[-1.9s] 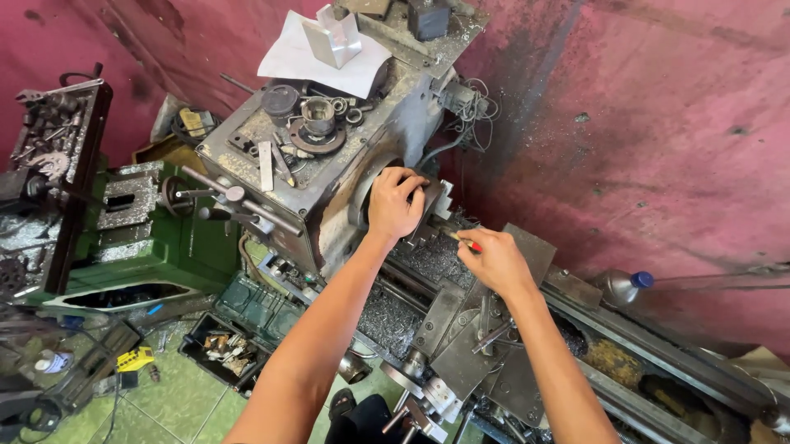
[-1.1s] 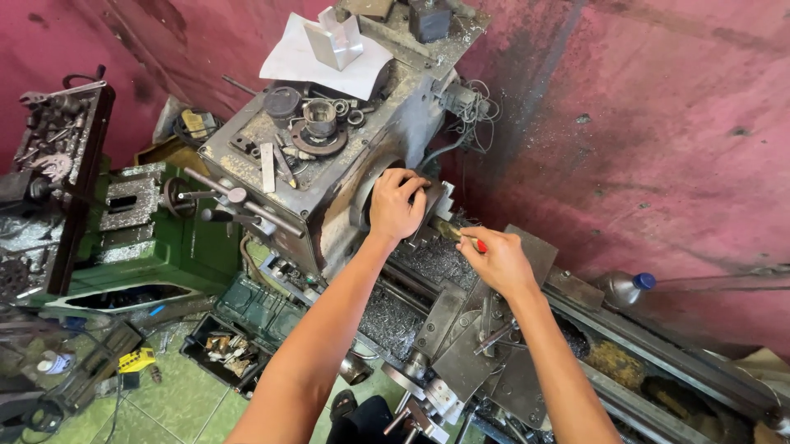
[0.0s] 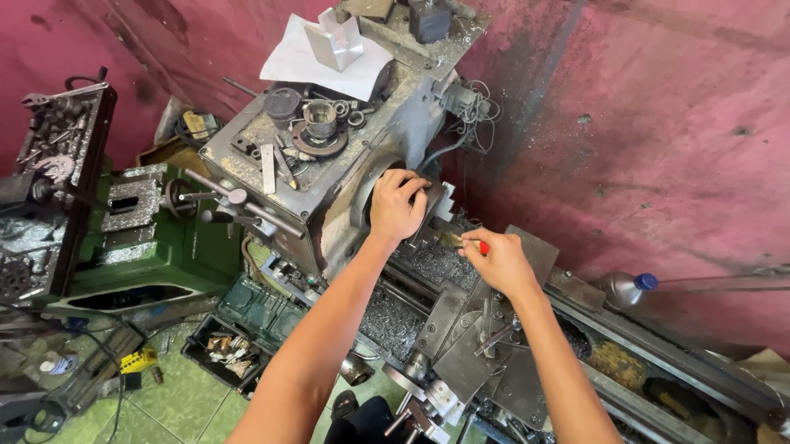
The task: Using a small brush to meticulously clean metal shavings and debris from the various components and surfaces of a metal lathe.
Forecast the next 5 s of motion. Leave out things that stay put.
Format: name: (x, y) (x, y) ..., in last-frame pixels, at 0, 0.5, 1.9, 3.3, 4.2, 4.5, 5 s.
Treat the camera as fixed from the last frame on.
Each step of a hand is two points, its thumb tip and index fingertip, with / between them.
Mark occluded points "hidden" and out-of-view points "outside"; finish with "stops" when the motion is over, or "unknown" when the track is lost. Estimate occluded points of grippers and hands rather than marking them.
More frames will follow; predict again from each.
small paintbrush with red-tipped handle: (463, 242) (463, 238) (476, 228) (483, 217) (473, 230) stops
right hand: (464, 249)/(460, 242) (465, 246)/(461, 239) (477, 232)/(476, 228) (489, 224)/(485, 217) (479, 235)/(475, 230) stops

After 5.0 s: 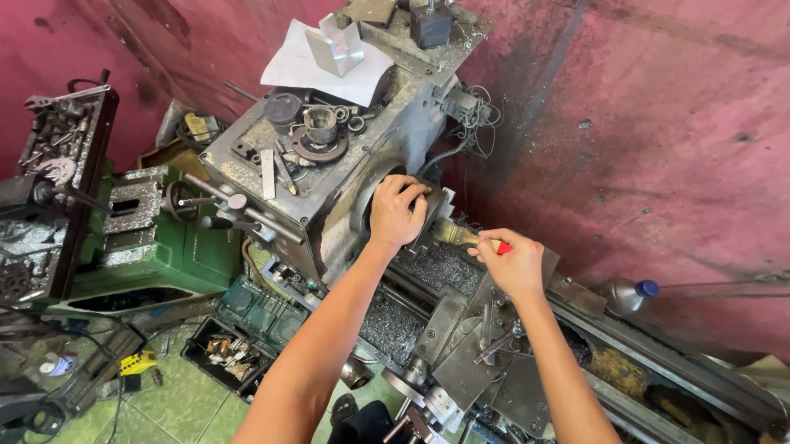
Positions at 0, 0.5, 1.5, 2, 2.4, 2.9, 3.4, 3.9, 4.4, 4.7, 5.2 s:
small paintbrush with red-tipped handle: (473, 239) (472, 241) (469, 248) (464, 244) (464, 250) (463, 252) (465, 251) (465, 254) (466, 248) (460, 240) (461, 241)
right hand: (483, 245)/(479, 237) (476, 246)/(475, 243) (470, 253)/(470, 250) (469, 251)/(466, 246) (465, 256)/(463, 251) (467, 260)/(464, 253) (467, 258)/(465, 252) (466, 261)/(463, 257) (469, 257)/(466, 251) (468, 254)/(459, 243) (468, 250)/(459, 243)

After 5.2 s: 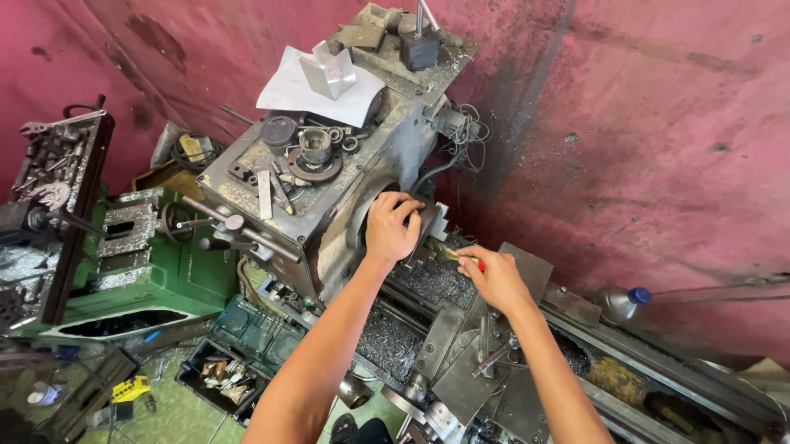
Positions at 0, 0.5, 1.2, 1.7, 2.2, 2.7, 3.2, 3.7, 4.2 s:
small paintbrush with red-tipped handle: (456, 255) (462, 256) (458, 249) (459, 249) (457, 249) (467, 250) (464, 251) (472, 251) (457, 249)
right hand: (463, 264)/(454, 257) (462, 266)/(464, 250) (459, 259)/(460, 245) (457, 256)/(460, 244) (456, 256)/(458, 243) (466, 255)/(472, 244) (462, 256)/(470, 244) (472, 259)/(480, 249) (455, 257)/(455, 246)

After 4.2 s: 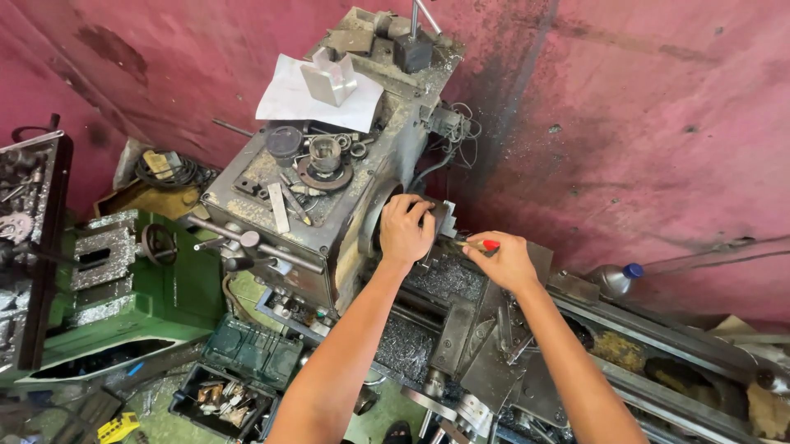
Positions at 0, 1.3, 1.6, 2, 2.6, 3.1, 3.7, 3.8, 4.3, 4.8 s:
small paintbrush with red-tipped handle: (469, 244) (472, 247) (475, 246) (465, 245) (472, 244) (477, 230) (480, 234) (478, 241) (479, 238) (474, 246)
right hand: (468, 252)/(467, 241) (467, 253)/(467, 244) (472, 251)/(471, 242) (465, 251)/(460, 241) (471, 247)/(474, 242) (473, 235)/(477, 230) (475, 236)/(477, 232) (471, 243)/(474, 239) (474, 244)/(475, 239) (470, 255)/(470, 245)

